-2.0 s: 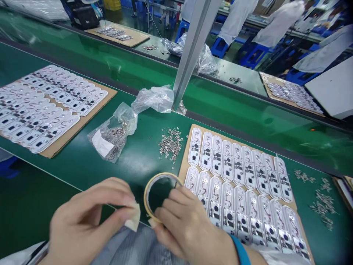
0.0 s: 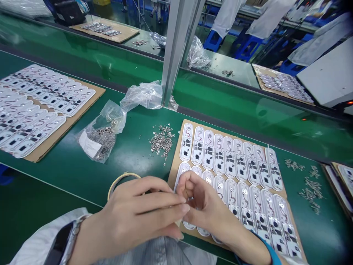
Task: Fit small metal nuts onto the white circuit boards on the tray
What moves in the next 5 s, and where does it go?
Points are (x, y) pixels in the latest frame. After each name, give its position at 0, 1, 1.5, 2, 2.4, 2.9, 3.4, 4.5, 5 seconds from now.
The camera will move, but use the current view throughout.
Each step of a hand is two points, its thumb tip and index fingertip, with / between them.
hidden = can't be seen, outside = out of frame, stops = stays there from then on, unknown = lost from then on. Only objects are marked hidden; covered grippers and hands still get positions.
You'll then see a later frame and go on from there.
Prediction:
roll of masking tape: (125, 192) (125, 192) (125, 192) (125, 192) (125, 192) (125, 192) (123, 194) (166, 212) (189, 180)
piece of masking tape: (179, 222) (172, 237) (168, 245) (154, 261) (164, 257) hidden hidden hidden hidden
piece of masking tape: hidden hidden hidden hidden hidden hidden hidden (131, 209) (155, 201)
right hand: (172, 214)/(181, 191) (170, 259)/(169, 215) unknown

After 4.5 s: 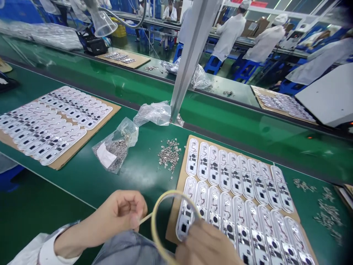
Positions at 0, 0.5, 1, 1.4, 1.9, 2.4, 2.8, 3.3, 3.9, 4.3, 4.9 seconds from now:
roll of masking tape: (176, 225) (197, 194) (197, 195) (194, 197) (191, 196) (159, 205) (156, 206) (153, 207) stops
piece of masking tape: (145, 219) (167, 212) (160, 214) (166, 206) (157, 206) (149, 206) (187, 218) (197, 216) (193, 209) (192, 210) hidden
left hand: (142, 222)/(132, 222) (131, 189)/(134, 183) (165, 208)/(163, 212) (157, 205)/(162, 211) unknown
right hand: (190, 246)/(183, 257) (189, 214)/(181, 209) (185, 218)/(179, 208) (179, 212)/(181, 221) (172, 214)/(179, 237) (160, 226)/(161, 218) (202, 207)/(193, 212) (194, 208)/(193, 212) (189, 202)/(189, 208) (189, 205)/(191, 203) (192, 223)/(187, 202)

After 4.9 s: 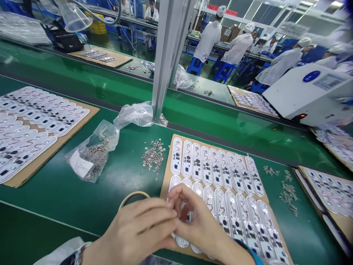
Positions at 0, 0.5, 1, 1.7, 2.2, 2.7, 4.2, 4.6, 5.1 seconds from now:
roll of masking tape: (136, 211) (136, 211) (136, 211) (136, 211) (136, 211) (133, 214) (141, 215) (152, 200) (156, 198)
piece of masking tape: hidden hidden (162, 256) outside hidden hidden hidden hidden hidden
left hand: (172, 239)/(173, 218) (172, 244)/(184, 232) (160, 230)/(170, 221) outside unknown
right hand: (174, 223)/(168, 203) (170, 242)/(159, 212) (158, 249)/(158, 211) (158, 264)/(157, 214) unknown

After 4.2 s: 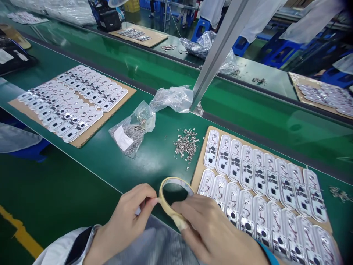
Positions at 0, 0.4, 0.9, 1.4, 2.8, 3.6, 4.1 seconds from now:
roll of masking tape: (178, 199) (191, 189) (193, 187) (188, 190) (176, 187) stops
piece of masking tape: hidden (163, 195) hidden hidden (179, 242) (189, 235) (181, 253)
left hand: (153, 200)/(155, 207) (148, 186)/(152, 181) (170, 197)/(175, 200) (159, 224)/(168, 227) (175, 253)/(191, 215) (192, 239)/(199, 230) unknown
right hand: (179, 214)/(173, 216) (181, 203)/(176, 199) (183, 204)/(182, 204) (184, 210)/(188, 218) (182, 239)/(179, 213) (189, 242)/(197, 208) (177, 240)/(174, 217)

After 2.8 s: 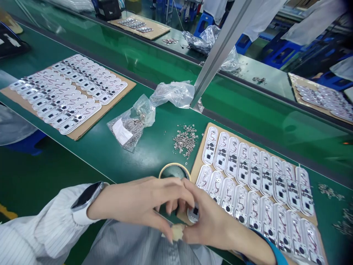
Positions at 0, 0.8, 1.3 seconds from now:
piece of masking tape: (177, 233) (187, 226) (179, 242)
left hand: (173, 242)/(189, 208) (190, 230)/(196, 221) unknown
right hand: (180, 230)/(178, 206) (187, 232)/(196, 200) (175, 230)/(172, 209)

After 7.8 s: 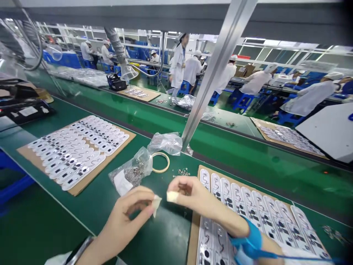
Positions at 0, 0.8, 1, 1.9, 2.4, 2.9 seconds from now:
piece of masking tape: (156, 205) (185, 235) (186, 242) (187, 238) (188, 239) (191, 237)
left hand: (154, 206)/(156, 205) (184, 238)/(185, 240) (182, 243)/(185, 243) (177, 244)/(201, 225) (181, 237)/(198, 203) (179, 231)/(175, 197)
right hand: (163, 195)/(168, 194) (181, 245)/(185, 226) (186, 245)/(187, 228) (190, 240)/(190, 227) (184, 240)/(191, 233) (192, 232)/(203, 235)

